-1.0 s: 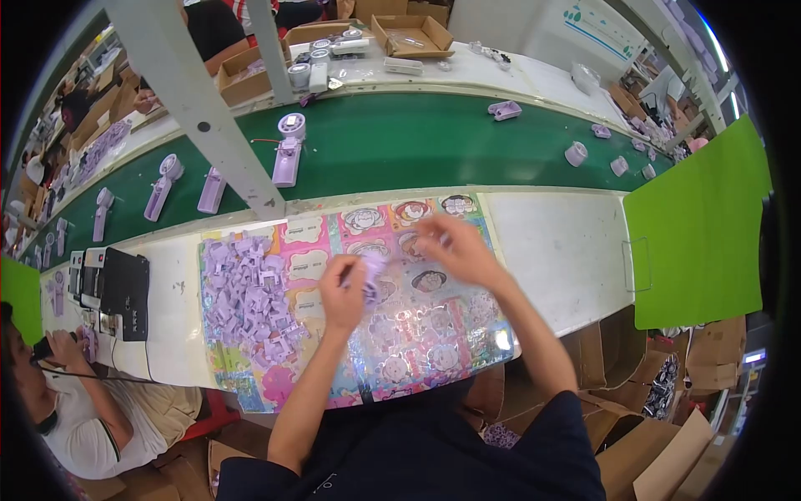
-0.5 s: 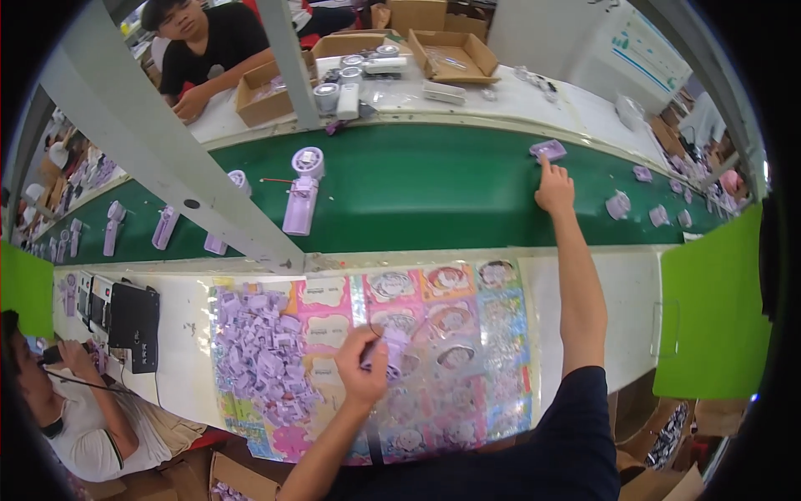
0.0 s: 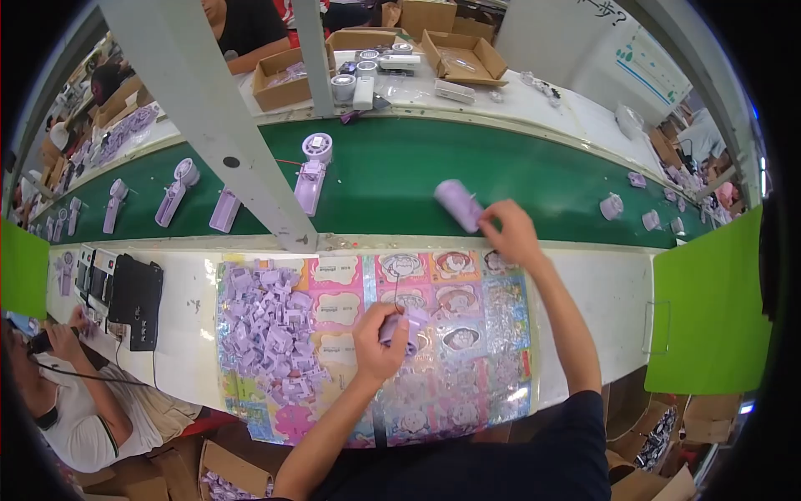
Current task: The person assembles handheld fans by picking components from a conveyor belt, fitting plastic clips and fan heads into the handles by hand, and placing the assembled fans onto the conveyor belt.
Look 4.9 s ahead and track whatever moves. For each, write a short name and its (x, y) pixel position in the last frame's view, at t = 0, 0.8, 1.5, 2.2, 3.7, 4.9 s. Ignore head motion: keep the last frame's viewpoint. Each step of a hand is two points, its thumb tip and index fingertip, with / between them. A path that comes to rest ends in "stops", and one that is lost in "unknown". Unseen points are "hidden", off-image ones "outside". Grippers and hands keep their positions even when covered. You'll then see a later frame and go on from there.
purple fan head with wires: (403, 332) (498, 361) (470, 371) (450, 368) (392, 153) (392, 153)
purple fan handle shell: (459, 205) (435, 300) (418, 367) (410, 369) (385, 198) (385, 198)
left hand: (402, 321)/(396, 310) (445, 322)/(431, 279) (402, 387)/(431, 344) (419, 379)/(419, 350) (458, 224)/(455, 214) (467, 286)/(463, 259)
right hand: (482, 222)/(486, 218) (474, 369)/(503, 338) (459, 385)/(480, 355) (459, 379)/(450, 357) (455, 328)/(464, 322) (439, 281)/(448, 260)

